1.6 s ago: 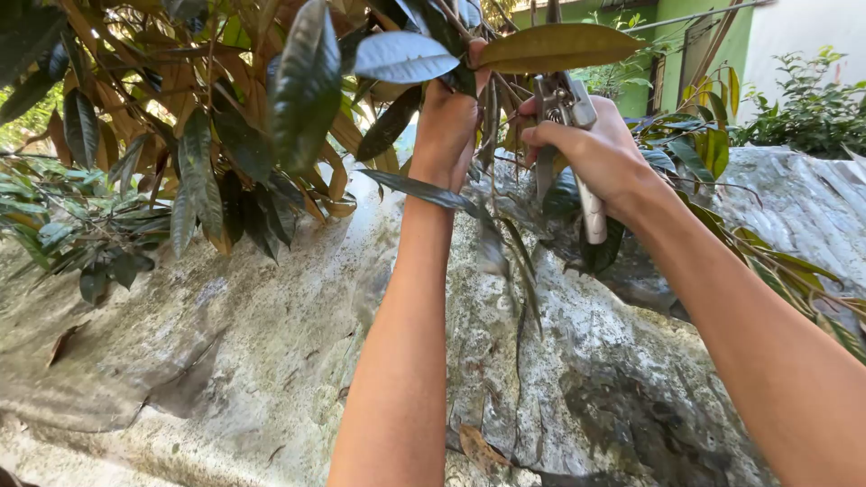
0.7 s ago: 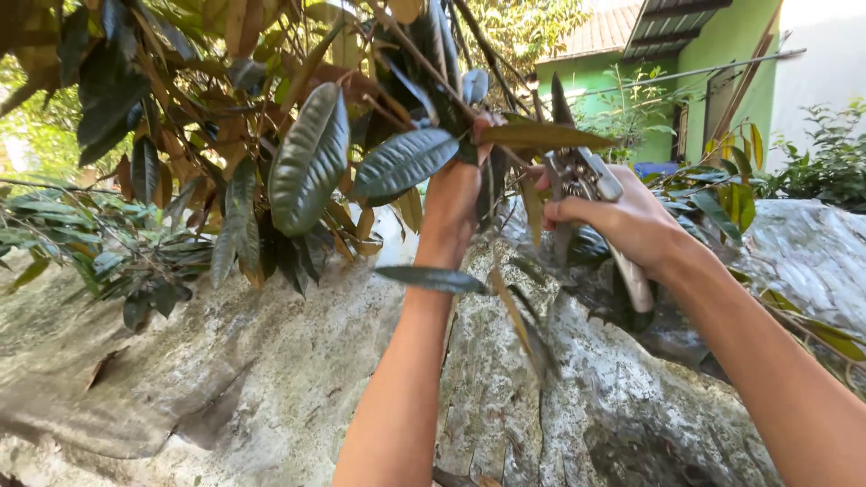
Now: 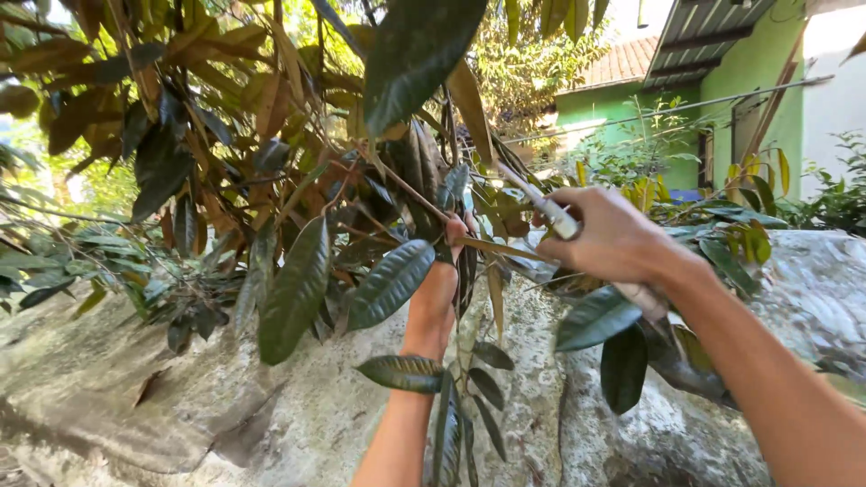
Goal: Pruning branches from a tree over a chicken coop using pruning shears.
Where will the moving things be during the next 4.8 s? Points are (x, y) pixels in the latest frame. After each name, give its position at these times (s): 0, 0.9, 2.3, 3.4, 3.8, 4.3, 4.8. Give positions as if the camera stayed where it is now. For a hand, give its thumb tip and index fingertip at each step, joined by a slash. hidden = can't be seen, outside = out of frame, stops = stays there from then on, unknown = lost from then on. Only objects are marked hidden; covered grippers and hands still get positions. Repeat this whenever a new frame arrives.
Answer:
metal pruning shears: (575, 233) (530, 196) (508, 176) (532, 179) (523, 173) (537, 184) (485, 237)
leafy twig with a yellow leaf: (453, 257) (452, 263) (444, 272) (451, 274) (449, 269) (435, 288) (330, 314)
left hand: (453, 221)/(464, 226) (458, 229)/(471, 237) (453, 236)/(469, 249) (461, 243)/(472, 249) (455, 238)/(468, 246) (448, 246)/(457, 254) (336, 266)/(347, 274)
right hand: (534, 250)/(550, 233) (501, 208)/(514, 219) (476, 187)/(490, 188) (507, 200)/(517, 198) (504, 194)/(528, 196) (514, 204)/(540, 223) (463, 266)/(461, 259)

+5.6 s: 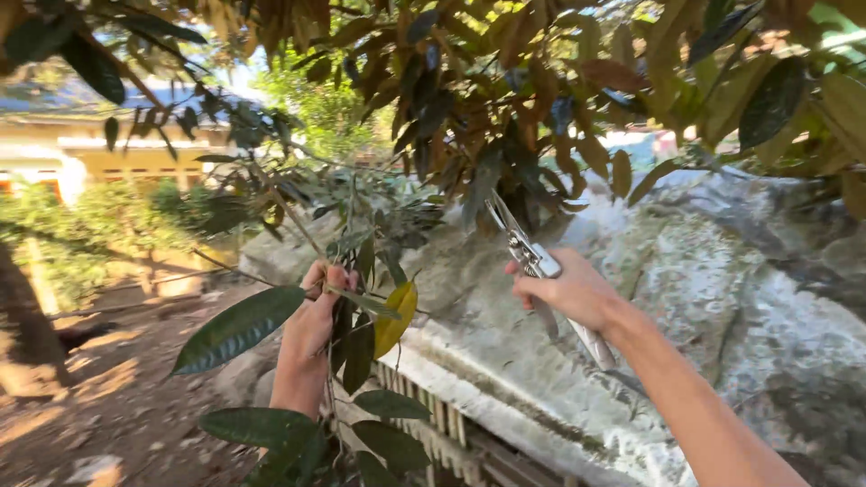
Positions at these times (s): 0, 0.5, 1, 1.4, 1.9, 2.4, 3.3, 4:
metal pruning shears: (539, 268) (418, 324) (289, 395) (226, 421) outside outside outside (398, 447)
leafy twig with a yellow leaf: (338, 304) (189, 408) outside outside outside outside outside hidden
left hand: (336, 267)/(339, 283) (207, 362)/(222, 364) (86, 471)/(104, 461) outside outside outside outside (256, 395)/(283, 372)
right hand: (516, 289)/(511, 277) (395, 348)/(393, 336) (265, 426)/(266, 407) (199, 457)/(203, 439) outside outside outside outside/(359, 452)

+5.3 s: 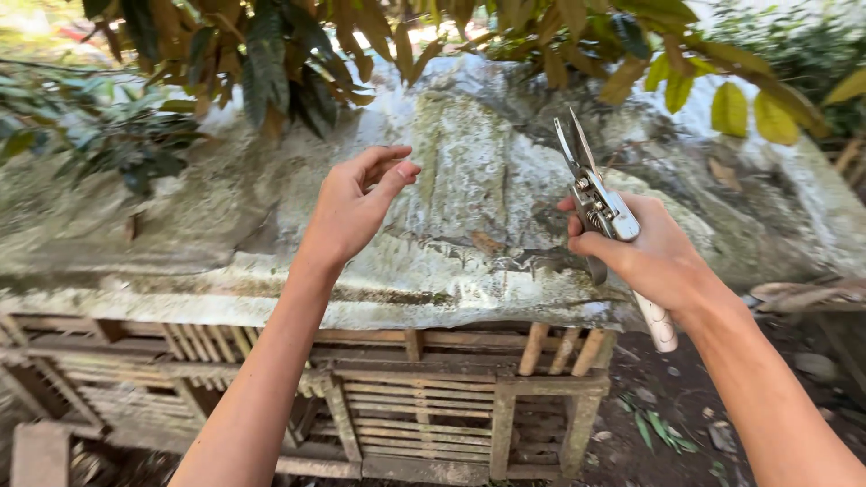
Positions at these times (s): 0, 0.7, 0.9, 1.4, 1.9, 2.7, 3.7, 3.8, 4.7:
metal pruning shears: (606, 219) (621, 202) (634, 187) (675, 157) (747, 135) (838, 125) (835, 70) (821, 70) (731, 44)
left hand: (408, 169)/(408, 150) (448, 153)/(451, 138) (465, 141)/(466, 124) (514, 110)/(509, 92) (601, 79)/(598, 66) (715, 44)/(722, 53) (732, 25)/(716, 29) (717, 28)/(702, 31) outside
right hand: (578, 245)/(562, 221) (590, 222)/(580, 205) (604, 207)/(595, 187) (646, 174)/(640, 162) (718, 158)/(711, 143) (800, 148)/(797, 132) (814, 92)/(800, 82) (802, 91)/(787, 81) (731, 61)/(712, 54)

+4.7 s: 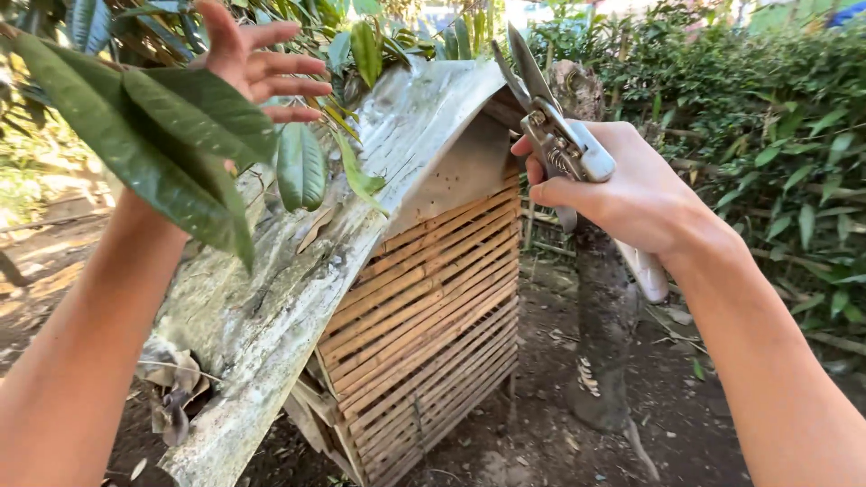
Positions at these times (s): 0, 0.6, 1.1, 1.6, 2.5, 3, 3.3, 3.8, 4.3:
metal pruning shears: (571, 152) (539, 137) (490, 91) (471, 53) (464, 47) (452, 51) (455, 44) (439, 50) (451, 59)
left hand: (208, 14)/(290, 33) (265, 54)/(272, 46) (296, 29)/(294, 22) outside/(317, 4) outside/(346, 2) outside outside outside outside/(350, 7)
right hand: (537, 196)/(523, 167) (513, 175)/(500, 154) (469, 123)/(453, 103) (458, 78)/(442, 64) (466, 69)/(443, 63) (460, 73)/(436, 70) (462, 66)/(440, 62) (445, 71)/(421, 63) (454, 79)/(433, 73)

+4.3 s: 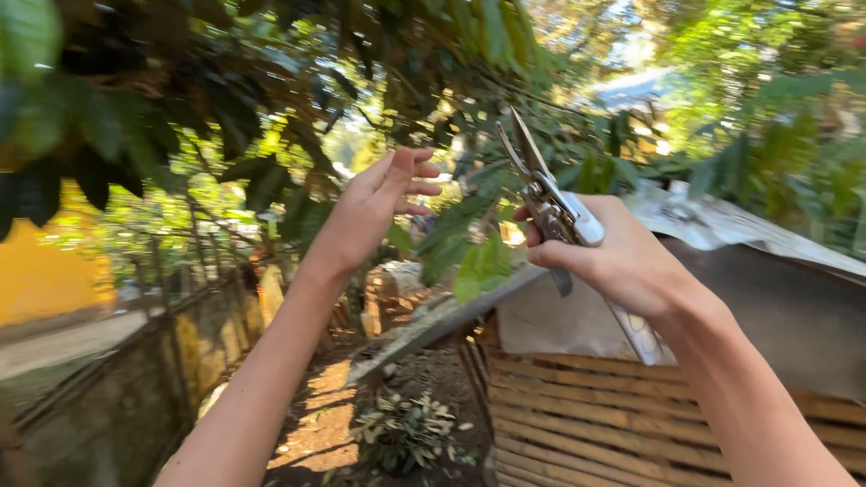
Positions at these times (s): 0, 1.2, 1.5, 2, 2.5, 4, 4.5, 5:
metal pruning shears: (566, 221) (865, 221) outside outside outside outside outside outside
branch with light green leaves: (609, 169) (609, 169) (609, 169) (609, 169) (609, 169) (609, 169) (817, 111) (787, 74)
left hand: (402, 152)/(431, 154) (483, 106)/(531, 115) (515, 79)/(555, 90) (665, 37)/(662, 69) outside/(804, 35) (795, 89)/(825, 3) (721, 106)/(745, 84) (680, 48)/(690, 31)
right hand: (532, 254)/(523, 235) (792, 277)/(764, 244) outside/(849, 241) outside outside outside outside outside

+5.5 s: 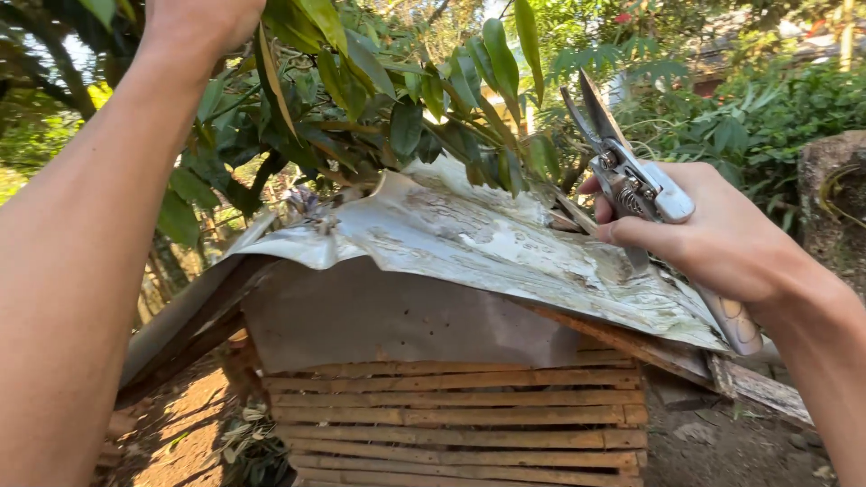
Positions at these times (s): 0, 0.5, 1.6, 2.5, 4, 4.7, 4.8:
metal pruning shears: (645, 193) (599, 207) (551, 203) (515, 234) outside outside outside
branch with light green leaves: (372, 68) (355, 149) (463, 131) (463, 131) hidden hidden hidden
left hand: (272, 10)/outside (254, 127)/(262, 100) (222, 199)/(216, 186) (112, 225)/(122, 205) outside outside outside
right hand: (604, 238)/(601, 211) (551, 254)/(544, 238) (521, 239)/(506, 223) (490, 281)/(460, 249) outside outside outside

